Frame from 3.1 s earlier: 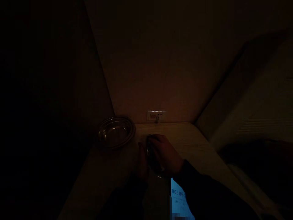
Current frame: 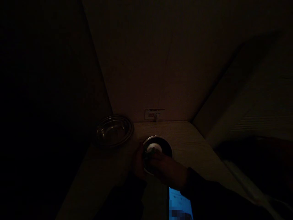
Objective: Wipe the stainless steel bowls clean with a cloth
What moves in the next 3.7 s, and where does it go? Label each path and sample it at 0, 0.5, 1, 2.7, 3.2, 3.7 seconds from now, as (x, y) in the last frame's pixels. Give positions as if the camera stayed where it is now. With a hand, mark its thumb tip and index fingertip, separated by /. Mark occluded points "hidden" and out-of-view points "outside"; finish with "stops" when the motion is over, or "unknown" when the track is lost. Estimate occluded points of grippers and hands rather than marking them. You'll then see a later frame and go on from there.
dark cleaning cloth: (151, 158) (153, 152) (154, 146) (153, 146) (148, 144) (144, 141)
left hand: (142, 141)/(148, 143) (141, 142)/(148, 143) (139, 142)/(147, 143) (140, 142)/(148, 141) (136, 144)/(146, 144) (134, 145)/(140, 140)
right hand: (152, 169)/(147, 167) (156, 159)/(151, 156) (152, 148)/(149, 142) (153, 142)/(151, 137) (146, 155)/(141, 148) (142, 155)/(136, 151)

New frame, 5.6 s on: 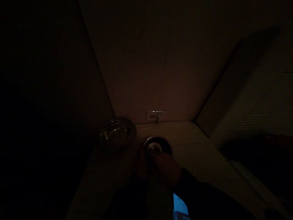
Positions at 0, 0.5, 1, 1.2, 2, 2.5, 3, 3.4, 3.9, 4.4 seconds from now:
dark cleaning cloth: (151, 159) (153, 158) (152, 163) (164, 154) (156, 167) (170, 143) (146, 137) (142, 156) (151, 148) (154, 144)
right hand: (152, 163)/(149, 160) (153, 174)/(148, 168) (155, 179)/(148, 174) (169, 167)/(162, 165) (157, 180)/(148, 173) (171, 155)/(163, 150) (146, 151)/(139, 146) (144, 170)/(137, 166) (153, 152)/(148, 147) (156, 145)/(151, 139)

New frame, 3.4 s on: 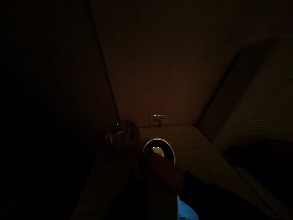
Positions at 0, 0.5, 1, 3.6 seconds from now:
dark cleaning cloth: (146, 158) (154, 151) (157, 147) (160, 156)
left hand: (138, 147)/(144, 146) (146, 147)/(151, 143) (145, 145)/(155, 143) unknown
right hand: (147, 172)/(141, 168) (156, 154)/(151, 150) (159, 148)/(154, 142) (161, 164)/(157, 162)

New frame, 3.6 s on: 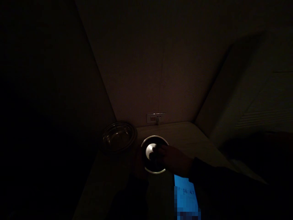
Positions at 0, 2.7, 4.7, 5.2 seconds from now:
stainless steel bowl: hidden (153, 151) hidden (152, 138)
dark cleaning cloth: (157, 153) (154, 156) (150, 164) (155, 165)
right hand: (159, 161)/(155, 160) (156, 166)/(152, 165) (149, 176)/(143, 170) (152, 188)/(144, 183)

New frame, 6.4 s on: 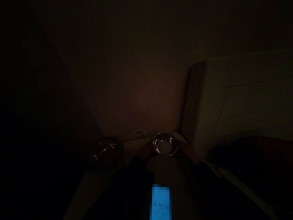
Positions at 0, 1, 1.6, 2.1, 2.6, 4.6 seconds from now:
dark cleaning cloth: (147, 178) (147, 178) (132, 194) (128, 208) (126, 212) (120, 212)
left hand: (156, 142)/(157, 144) (144, 147)/(145, 149) (127, 208)/(129, 180) outside/(118, 202) (105, 213)/(106, 195) (85, 154)/(87, 156)
right hand: (175, 139)/(171, 140) (180, 140)/(177, 141) (139, 197)/(131, 185) (137, 213)/(127, 196) (129, 193)/(128, 191) (116, 152)/(117, 147)

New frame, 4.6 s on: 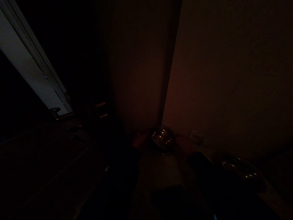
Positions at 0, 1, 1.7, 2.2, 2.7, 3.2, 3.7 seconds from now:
stainless steel bowl: (162, 139) (161, 137) (160, 138) (159, 139) (162, 129) (181, 139) (213, 174)
left hand: (151, 132)/(152, 134) (151, 136)/(151, 138) (153, 142)/(151, 138) unknown
right hand: (171, 144)/(172, 139) (156, 144)/(152, 138) (158, 139)/(154, 132) (164, 138)/(159, 134) (179, 131)/(178, 123) (206, 135)/(199, 131) (217, 138)/(210, 135)

